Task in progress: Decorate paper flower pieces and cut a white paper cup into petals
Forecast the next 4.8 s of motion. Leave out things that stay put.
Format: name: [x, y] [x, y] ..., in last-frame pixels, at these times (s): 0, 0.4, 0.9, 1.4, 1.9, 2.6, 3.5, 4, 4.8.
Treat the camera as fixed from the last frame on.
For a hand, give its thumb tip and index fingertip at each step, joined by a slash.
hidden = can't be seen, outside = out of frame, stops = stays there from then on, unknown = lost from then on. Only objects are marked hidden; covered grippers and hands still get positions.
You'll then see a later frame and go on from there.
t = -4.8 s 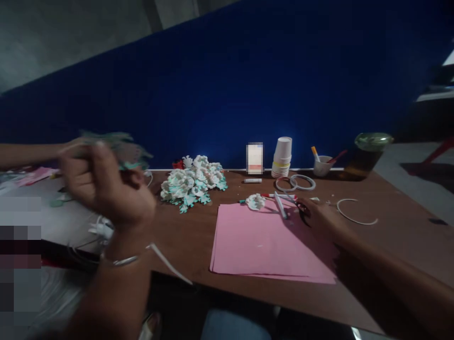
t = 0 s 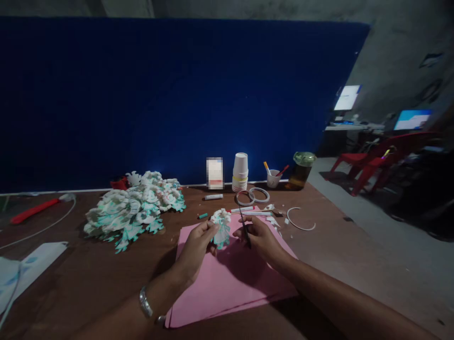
black-handled scissors: [245, 230] [244, 216] [243, 209] [242, 219] [251, 219] [257, 220] [256, 227] [253, 220] [253, 220]
teal and white paper cutout: [221, 234] [229, 229] [235, 233] [232, 240] [227, 244] [223, 247] stops
white paper flower piece: [221, 216] [221, 216] [221, 216] [221, 216] [221, 216] [221, 216] [226, 225] stops
left hand: [223, 226]/[220, 234] [229, 226]/[225, 231] [233, 232]/[229, 237] [234, 234]/[230, 243] [225, 243]/[222, 242] [216, 231]/[217, 234] [216, 230]/[224, 223] [214, 227]/[214, 229] [201, 215]/[202, 216]
right hand: [235, 232]/[240, 223] [236, 226]/[241, 219] [237, 231]/[242, 222] [242, 236]/[243, 222] [258, 227]/[254, 219] [266, 229]/[261, 219] [264, 228]/[258, 222] [229, 244]/[222, 239] [236, 234]/[232, 235]

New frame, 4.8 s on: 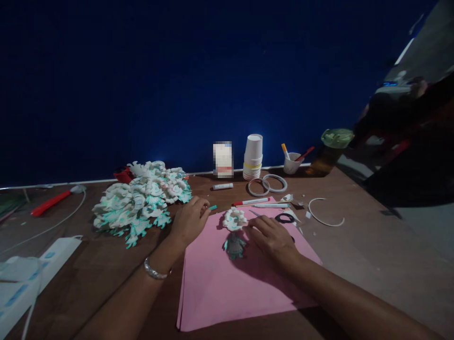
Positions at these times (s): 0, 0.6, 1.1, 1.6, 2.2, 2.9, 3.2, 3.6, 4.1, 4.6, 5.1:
thin tape roll with red core: [258, 187] [258, 187] [258, 187] [258, 187] [258, 187] [258, 187] [258, 187] [255, 187] [235, 202] [236, 216] [223, 226]
left hand: [208, 209]/[209, 209] [220, 217]/[225, 218] [211, 212]/[214, 213] [212, 212]/[214, 213] [213, 213]/[215, 213] [213, 212]/[215, 214] [213, 213]/[215, 215] [215, 213]/[216, 214] [212, 211]/[213, 207] [223, 217]/[221, 201] [226, 215]/[224, 228]
right hand: [249, 232]/[244, 231] [273, 206]/[268, 202] [261, 212]/[260, 216] [259, 196]/[257, 198] [260, 191]/[261, 193] [225, 190]/[224, 182] [230, 192]/[229, 185] [255, 192]/[257, 194] [250, 205]/[247, 210] [250, 208]/[250, 217] [233, 248]/[230, 242]

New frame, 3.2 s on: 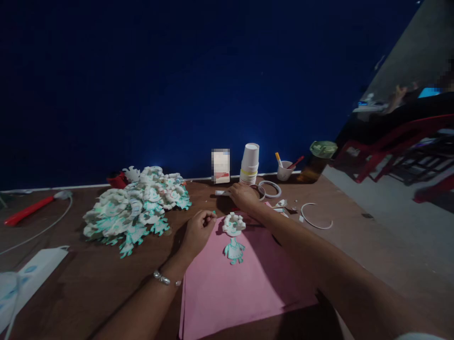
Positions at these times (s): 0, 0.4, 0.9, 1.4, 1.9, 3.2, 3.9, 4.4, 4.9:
thin tape roll with red core: [258, 193] [254, 192] [240, 206] [244, 219] [231, 229] [247, 235] [238, 232] stops
left hand: [213, 218]/[215, 220] [215, 218]/[216, 220] [212, 216]/[213, 213] [225, 221]/[222, 206] [228, 219]/[226, 232] [243, 243]/[250, 252] [240, 247]/[247, 250] stops
right hand: [228, 198]/[227, 191] [253, 198]/[254, 200] [250, 209]/[247, 215] [251, 212]/[251, 221] [238, 250]/[234, 246] [258, 240]/[246, 243] [244, 238]/[244, 244] [253, 235]/[247, 241] [252, 241]/[250, 248]

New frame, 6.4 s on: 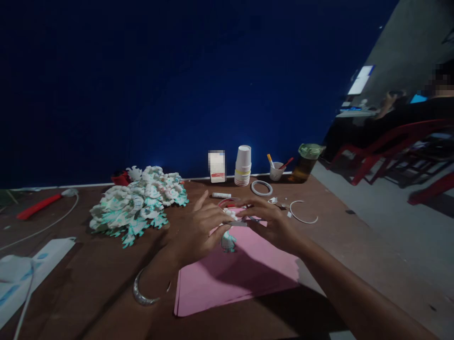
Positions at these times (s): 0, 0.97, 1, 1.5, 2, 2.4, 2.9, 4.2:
thin tape roll with red core: [231, 212] [221, 213] [221, 213] [222, 212] [239, 191] stops
small piece of white tape: hidden hidden hidden [244, 210] [252, 201] [239, 212] [234, 210] [239, 227]
left hand: [230, 224]/[237, 225] [228, 226]/[228, 234] [228, 226]/[228, 235] [230, 224]/[230, 234] [247, 193]/[247, 196] [239, 218]/[238, 215] [232, 218]/[235, 218] [235, 231]/[242, 233]
right hand: [247, 219]/[236, 216] [241, 225]/[237, 233] [241, 226]/[237, 234] [248, 213]/[255, 219] [258, 204]/[255, 201] [247, 219]/[243, 207] [243, 224]/[237, 213] [249, 229]/[242, 235]

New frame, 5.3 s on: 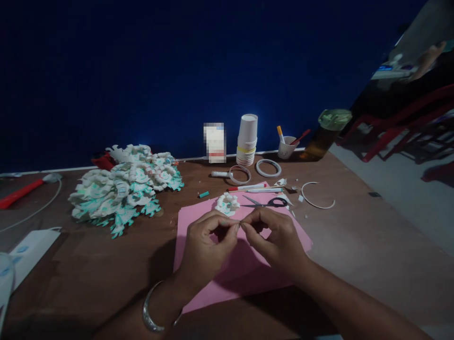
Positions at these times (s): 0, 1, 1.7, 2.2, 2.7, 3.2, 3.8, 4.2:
small piece of white tape: [240, 222] [239, 221] [239, 222] [239, 220] [239, 221] [239, 222] [252, 209] [268, 193]
left hand: [235, 225]/[237, 232] [237, 223]/[239, 227] [238, 225]/[238, 230] [236, 221]/[238, 227] [237, 224]/[240, 227] [236, 223]/[236, 230] [228, 212]/[227, 221] [248, 189]/[252, 193]
right hand: [245, 223]/[244, 232] [241, 223]/[244, 231] [241, 222]/[245, 231] [240, 222]/[240, 230] [242, 223]/[243, 232] [238, 224]/[245, 231] [253, 210]/[257, 216] [266, 195]/[269, 202]

